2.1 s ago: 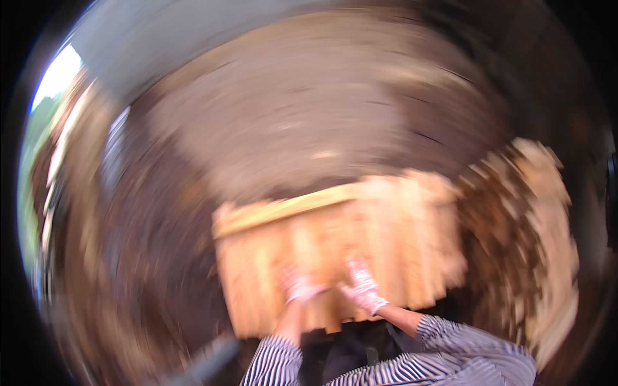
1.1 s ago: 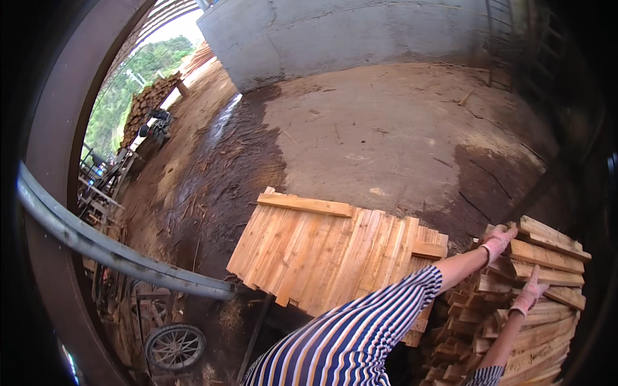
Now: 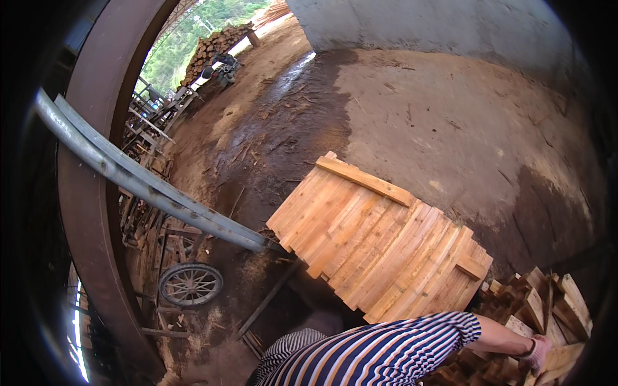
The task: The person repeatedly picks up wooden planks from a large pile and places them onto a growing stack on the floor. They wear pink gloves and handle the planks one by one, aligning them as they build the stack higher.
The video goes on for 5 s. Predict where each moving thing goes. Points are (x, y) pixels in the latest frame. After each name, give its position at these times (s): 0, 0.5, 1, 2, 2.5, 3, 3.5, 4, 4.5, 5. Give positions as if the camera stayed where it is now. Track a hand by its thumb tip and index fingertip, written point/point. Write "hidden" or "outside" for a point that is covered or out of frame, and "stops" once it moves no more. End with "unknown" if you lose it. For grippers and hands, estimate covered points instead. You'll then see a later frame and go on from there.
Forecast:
first bunch of wooden planks: (558, 365) (456, 328) (421, 223) (374, 267) (380, 263) (421, 287) (425, 283) (441, 297) stops
second bunch of wooden planks: hidden hidden hidden hidden (576, 304) (576, 304) (576, 304) (576, 304) (576, 304) (579, 317)
left hand: (527, 375)/(526, 363) (420, 338)/(451, 315) (387, 248)/(410, 230) (368, 266)/(377, 266) (385, 248)/(388, 256) (426, 262)/(425, 273) (432, 262)/(435, 279) (419, 309)/(444, 280) (521, 289)/(529, 266) (556, 309)/(569, 284)
right hand: (510, 356)/(537, 344) (464, 300)/(488, 280) (412, 263)/(426, 247) (355, 288)/(381, 284) (419, 300)/(438, 298) (407, 291)/(427, 287) (426, 293)/(447, 291) (443, 310)/(452, 306) (430, 328)/(453, 329) (509, 367)/(527, 374)

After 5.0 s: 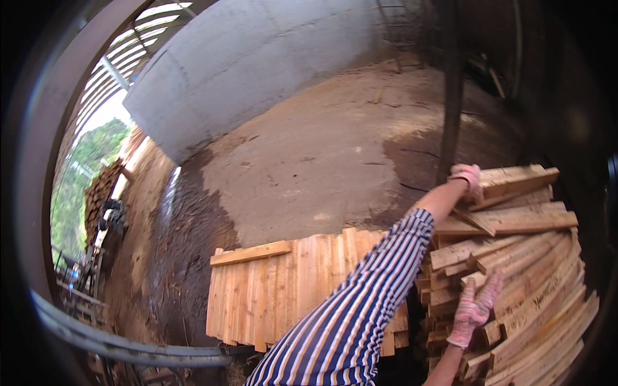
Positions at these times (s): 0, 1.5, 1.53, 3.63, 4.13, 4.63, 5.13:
second bunch of wooden planks: (512, 180) (323, 259) (327, 265) (352, 299) (352, 299) hidden hidden
small bunch of pale planks: hidden (476, 192) (476, 192) (472, 200) (342, 238) (338, 286) (337, 302)
left hand: (477, 204)/(471, 177) (312, 264)/(322, 260) (316, 263)/(330, 264) (424, 213)/(423, 201) (294, 306)/(309, 260) (326, 253)/(347, 262) (338, 280)/(347, 291)
right hand: (473, 283)/(499, 268) (301, 306)/(332, 293) (309, 307)/(337, 293) (401, 283)/(420, 264) (302, 285)/(333, 267) (350, 311)/(378, 295) (345, 311)/(373, 296)

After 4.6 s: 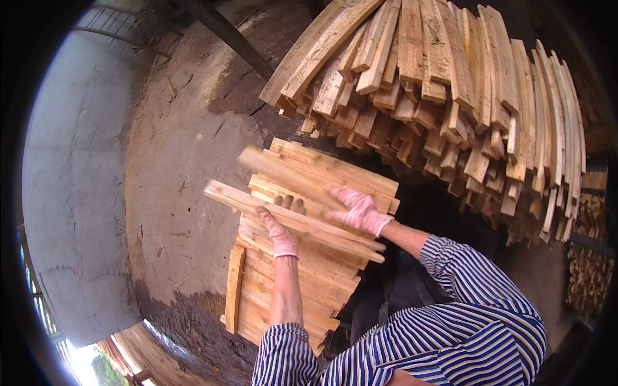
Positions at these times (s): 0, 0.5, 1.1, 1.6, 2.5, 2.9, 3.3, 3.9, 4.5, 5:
small bunch of pale planks: (295, 218) (314, 229) (319, 226) (319, 226) (319, 226) (319, 226) (319, 226) (319, 226) (319, 226) hidden
single narrow wooden plank: hidden hidden (409, 254) (379, 248) (497, 96) (450, 61) (452, 63) (449, 62) (396, 100) (223, 234)
thick bunch of long planks: (328, 48) (328, 48) (328, 48) (328, 48) (328, 48) (328, 48) (350, 18) (346, 26) (365, 85) (193, 262)
left hand: (256, 213)/(279, 199) (292, 216)/(309, 214) (367, 200)/(345, 164) (368, 198)/(346, 163) (456, 71)/(441, 50) (379, 43)/(356, 28) (325, 63)/(308, 55) (341, 55)/(323, 52) (381, 184)/(344, 149) (234, 316)/(210, 282)
right hand: (328, 219)/(326, 184) (326, 225)/(327, 190) (386, 276)/(392, 270) (366, 272)/(366, 266) (482, 111)/(506, 82) (433, 50)/(458, 39) (438, 53)/(460, 42) (438, 53)/(461, 43) (384, 143)/(385, 109) (262, 301)/(237, 263)

